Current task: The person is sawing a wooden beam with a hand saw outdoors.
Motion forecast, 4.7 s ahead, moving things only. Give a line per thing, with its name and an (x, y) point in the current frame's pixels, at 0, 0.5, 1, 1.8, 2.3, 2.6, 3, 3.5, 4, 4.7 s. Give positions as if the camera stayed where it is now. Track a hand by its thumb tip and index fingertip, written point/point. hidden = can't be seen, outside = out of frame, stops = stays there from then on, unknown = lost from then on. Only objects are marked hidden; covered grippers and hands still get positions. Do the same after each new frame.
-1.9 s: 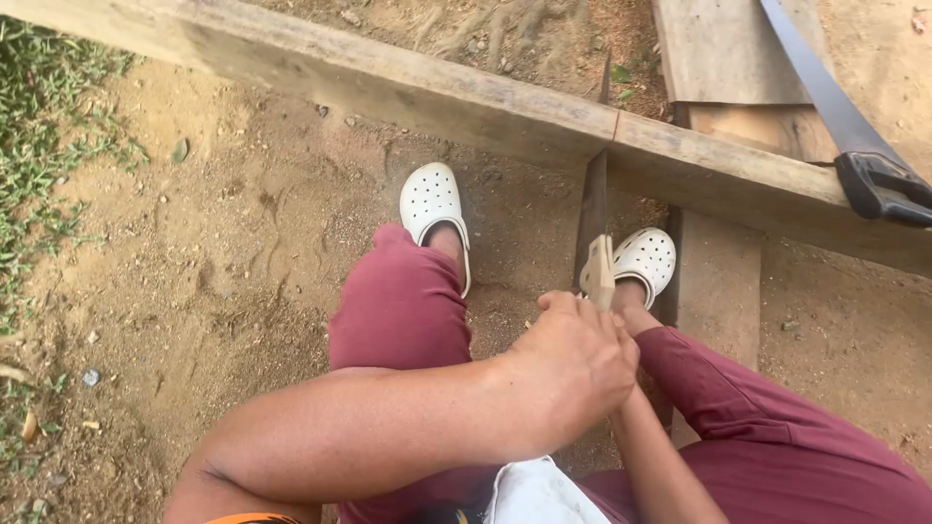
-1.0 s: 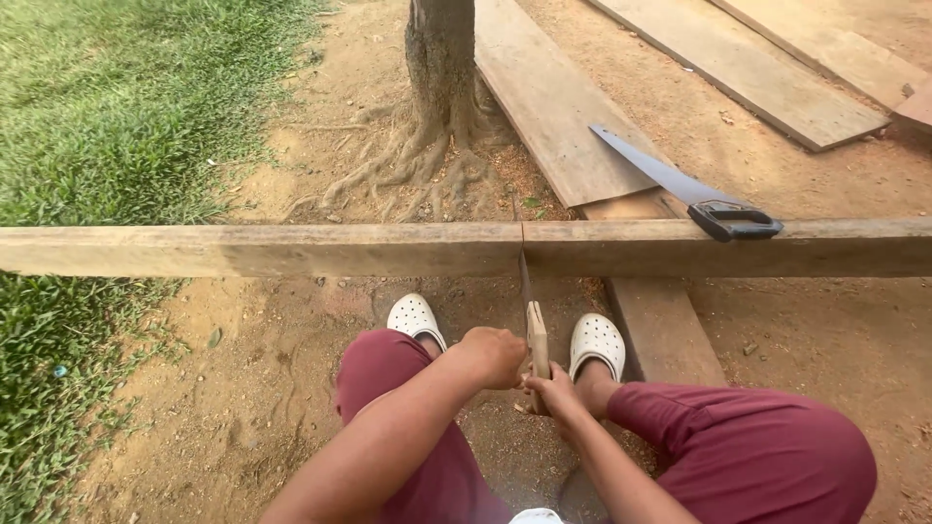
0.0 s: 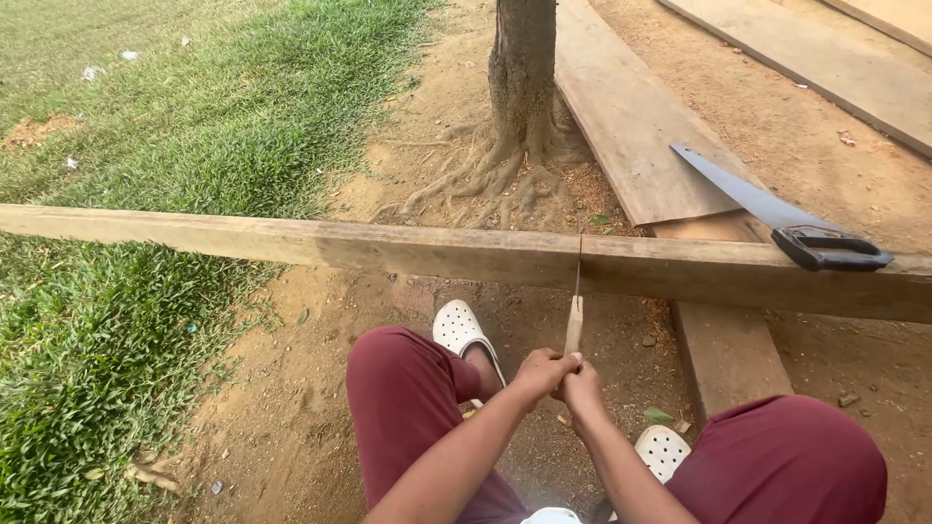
hand saw with wooden handle: (578, 295) (573, 288) (573, 282) (563, 266) (571, 238) (572, 299) (567, 246) (567, 318) (573, 301) (562, 248)
left hand: (578, 358)/(569, 369) (582, 349)/(575, 356) (599, 349)/(577, 351) (569, 335)/(561, 331) (573, 294)/(565, 289) (582, 378)/(571, 374) (568, 302)/(560, 300) (579, 402)/(564, 397) (589, 374)/(574, 376) (573, 295)/(562, 303)
right hand: (566, 365)/(558, 362) (553, 374)/(560, 384) (669, 213)/(680, 196) (677, 246)/(687, 227) (675, 249)/(687, 227) (676, 252)/(686, 232) (670, 254)/(682, 233) stops

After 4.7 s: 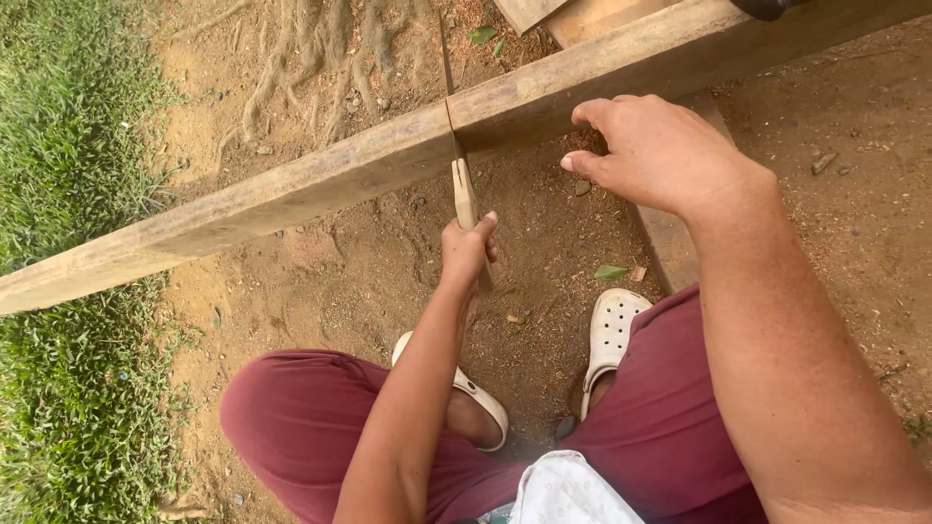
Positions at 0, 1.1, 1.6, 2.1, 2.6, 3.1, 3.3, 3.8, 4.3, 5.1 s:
hand saw with wooden handle: (460, 160) (483, 261) (475, 229) (456, 157) (478, 273) (458, 170) (476, 252) (456, 152) (466, 208) (468, 213)
left hand: (495, 217)/(489, 227) (510, 343)/(501, 353) (506, 312)/(497, 318) (487, 228)/(482, 228) (502, 360)/(494, 365) (492, 240)/(489, 243) (504, 337)/(496, 344) (488, 210)/(486, 215) (486, 283)/(484, 287) (488, 288)/(482, 295)
right hand: (569, 164)/(585, 114) (569, 164)/(585, 111) (576, 164)/(592, 113) (568, 167)/(583, 110) (566, 167)/(580, 113) (572, 171)/(587, 117) (573, 171)/(585, 122) (569, 177)/(583, 118) (563, 178)/(576, 120) (562, 183)/(575, 125)

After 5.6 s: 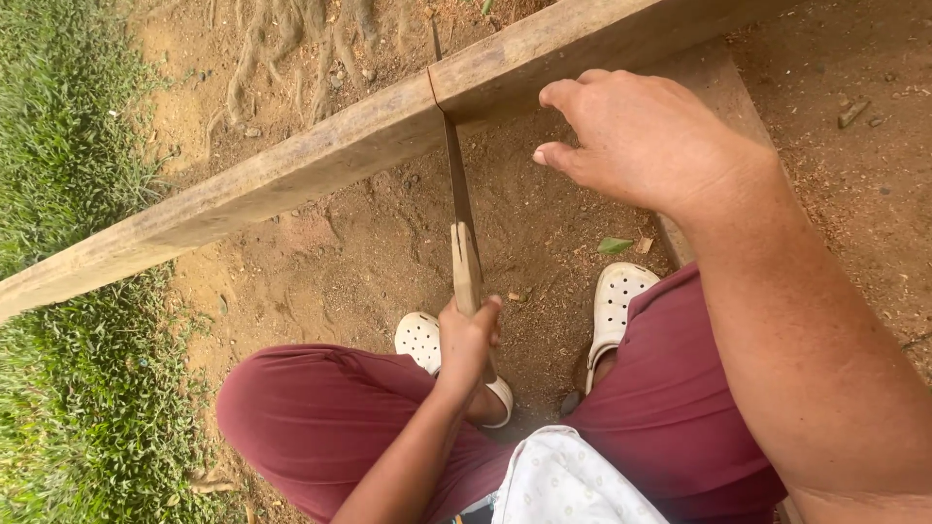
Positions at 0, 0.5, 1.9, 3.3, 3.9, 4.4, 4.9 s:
hand saw with wooden handle: (463, 215) (442, 134) (466, 250) (464, 200) (448, 146) (479, 244) (471, 255)
left hand: (496, 300)/(490, 307) (469, 193)/(466, 201) (493, 338)/(488, 344) (498, 281)/(498, 280) (483, 208)/(483, 214) (516, 336)/(505, 343) (505, 346)/(493, 353)

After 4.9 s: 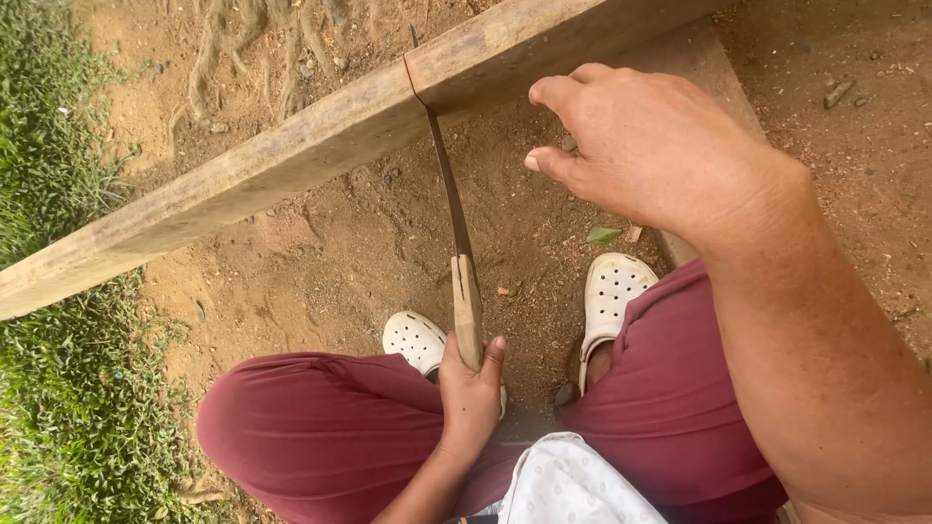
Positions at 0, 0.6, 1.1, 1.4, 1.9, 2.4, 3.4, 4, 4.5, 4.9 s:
hand saw with wooden handle: (462, 245) (434, 119) (453, 175) (428, 109) (442, 150) (457, 233) (464, 215) (447, 169) (438, 135) (460, 190)
left hand: (500, 339)/(488, 346) (470, 192)/(462, 194) (490, 263)/(484, 265) (467, 181)/(460, 182) (473, 231)/(469, 231) (492, 323)/(483, 323) (494, 307)/(485, 305) (493, 255)/(485, 254) (473, 208)/(463, 203) (501, 275)/(493, 278)
right hand: (542, 162)/(550, 84) (542, 162)/(551, 84) (543, 168)/(547, 94) (547, 169)/(556, 94) (543, 168)/(551, 94) (555, 165)/(564, 87) (550, 170)/(558, 95) (550, 170)/(560, 96) (549, 166)/(557, 89) (557, 174)/(569, 101)

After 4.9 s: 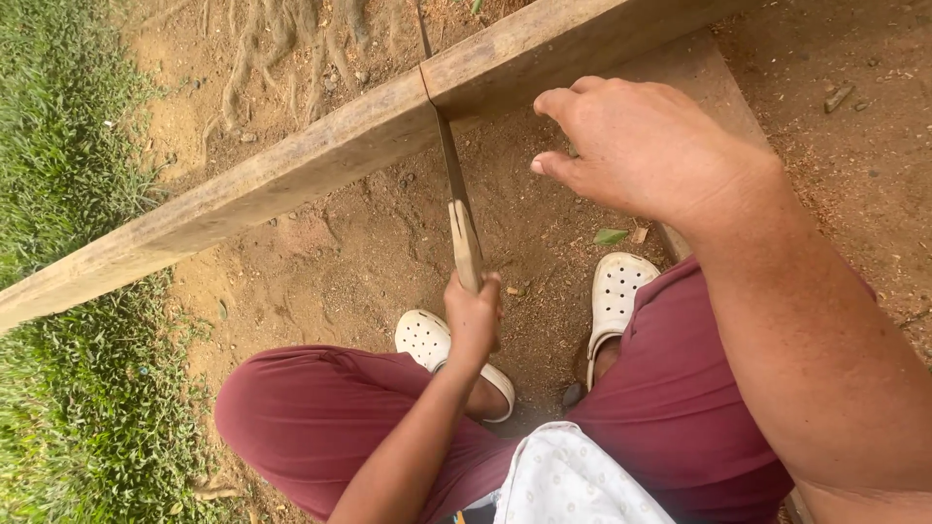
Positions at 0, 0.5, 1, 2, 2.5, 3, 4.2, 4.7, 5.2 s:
hand saw with wooden handle: (457, 195) (435, 128) (471, 253) (442, 141) (459, 223) (440, 139) (425, 99) (458, 190) (447, 167)
left hand: (495, 275)/(487, 278) (469, 193)/(460, 193) (504, 340)/(492, 341) (480, 210)/(473, 212) (490, 303)/(480, 302) (482, 209)/(474, 207) (462, 160)/(457, 159) (490, 269)/(481, 266) (490, 245)/(489, 246)
right hand: (541, 170)/(552, 108) (536, 175)/(545, 108) (546, 169)/(554, 103) (541, 172)/(549, 104) (535, 162)/(546, 103) (523, 166)/(533, 104) (520, 168)/(528, 100) (527, 166)/(539, 98) (527, 171)/(541, 105)

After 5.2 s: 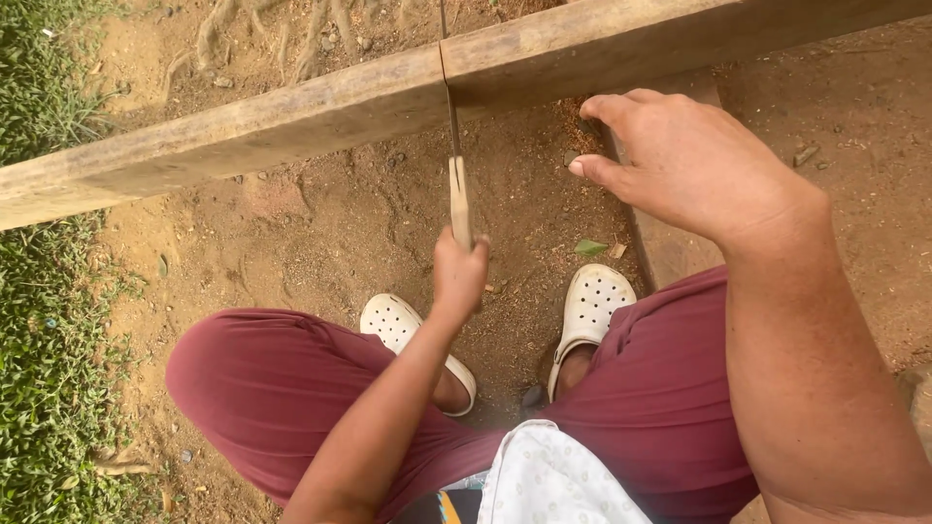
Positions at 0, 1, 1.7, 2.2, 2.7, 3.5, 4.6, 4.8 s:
hand saw with wooden handle: (456, 154) (473, 182) (484, 155) (493, 191) (465, 144) (423, 160) (434, 111) (434, 141)
left hand: (485, 241)/(482, 242) (499, 276)/(486, 268) (495, 200)/(508, 210) (510, 268)/(513, 269) (522, 205)/(517, 212) (506, 187)/(509, 194) (508, 170)/(476, 152) (506, 239)/(479, 200)
right hand: (579, 171)/(598, 110) (551, 253)/(570, 209) (509, 202)/(495, 218) (539, 261)/(527, 278) (561, 318)/(552, 337) (487, 311)/(469, 338) (523, 270)/(525, 283) (537, 268)/(539, 279)

